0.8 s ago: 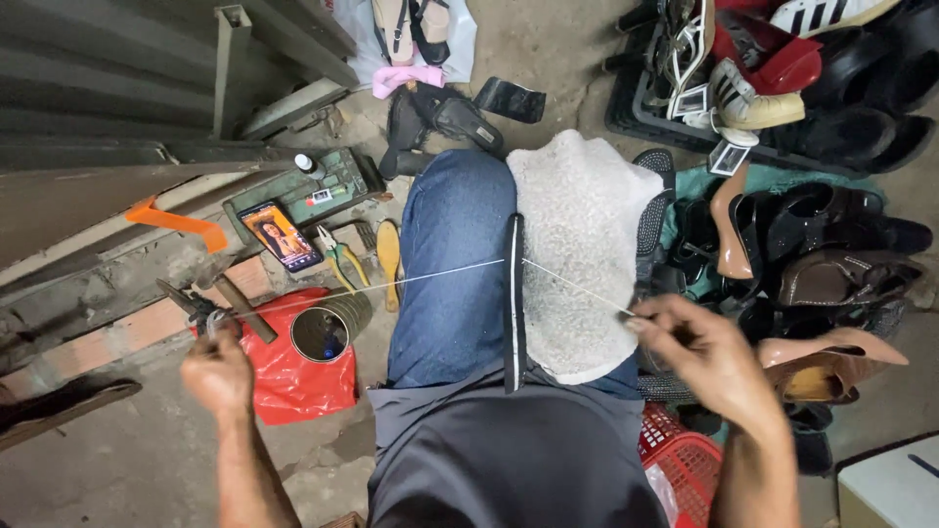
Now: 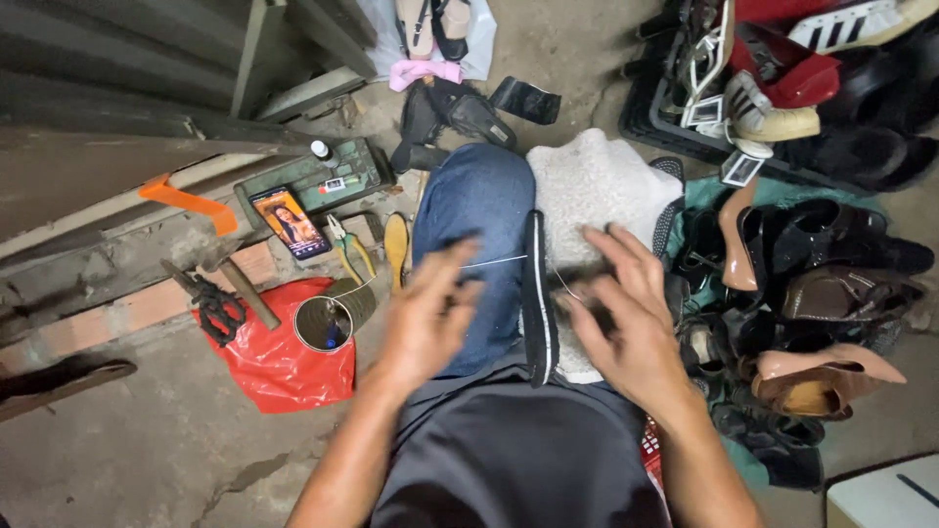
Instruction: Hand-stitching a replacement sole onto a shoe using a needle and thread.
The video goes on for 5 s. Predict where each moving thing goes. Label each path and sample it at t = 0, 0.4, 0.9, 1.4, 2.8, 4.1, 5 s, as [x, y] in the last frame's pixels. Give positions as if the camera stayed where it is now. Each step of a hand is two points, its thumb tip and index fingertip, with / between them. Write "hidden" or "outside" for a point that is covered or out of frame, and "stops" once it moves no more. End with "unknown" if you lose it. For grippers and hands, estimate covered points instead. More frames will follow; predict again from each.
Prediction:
black shoe sole with white edge: [537, 298] [537, 298] [537, 298] [573, 291] [616, 283] [557, 296] [545, 303]
white stitching thread: [506, 260] [482, 261] [472, 263] [489, 255] [523, 248] [567, 259] [483, 256]
left hand: [475, 290]/[474, 244] [401, 277]/[414, 266] [250, 311]/[244, 286] [401, 294]/[404, 249] [522, 287]/[562, 262] [527, 265]/[524, 264] [437, 277]/[378, 301]
right hand: [566, 304]/[576, 306] [586, 326]/[599, 342] [673, 350]/[666, 356] [573, 343]/[598, 274] [621, 307]/[616, 303] [593, 293]/[576, 292] [621, 326]/[619, 297]

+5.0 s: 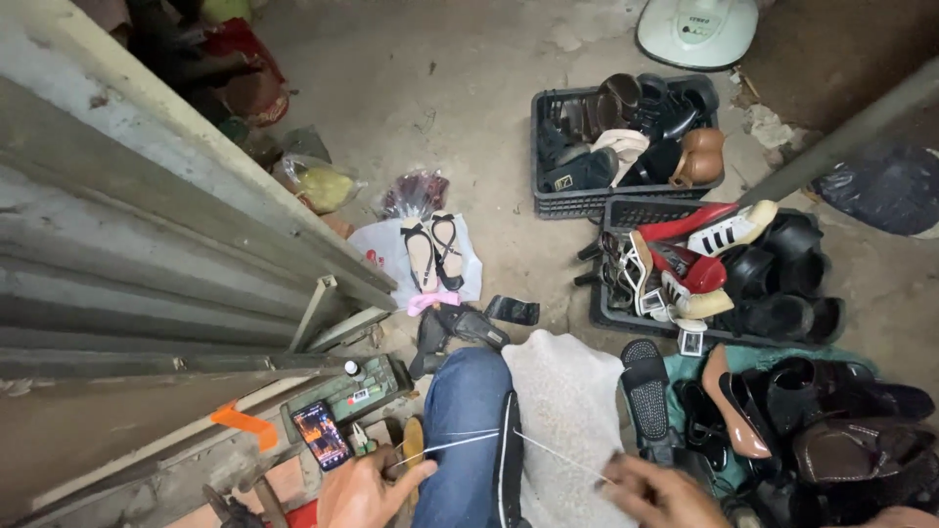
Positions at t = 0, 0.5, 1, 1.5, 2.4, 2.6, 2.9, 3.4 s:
black shoe sole with white edge: [509, 459] [509, 459] [539, 452] [547, 456] [549, 461] [547, 462] [527, 467] [527, 467]
white stitching thread: [472, 437] [470, 439] [496, 431] [499, 436] [462, 485] [472, 474] [494, 440] [473, 451]
left hand: [433, 460]/[384, 488] [447, 448]/[441, 479] [489, 447]/[484, 401] [487, 443]/[472, 466] outside outside [413, 476]/[415, 457] [497, 479]/[505, 453]
right hand: [604, 492]/[601, 465] [571, 454]/[556, 470] [552, 510]/[554, 436] [581, 505]/[571, 474] [589, 518]/[583, 491] [586, 520]/[586, 470] [704, 415]/[709, 446] [531, 443]/[533, 438]

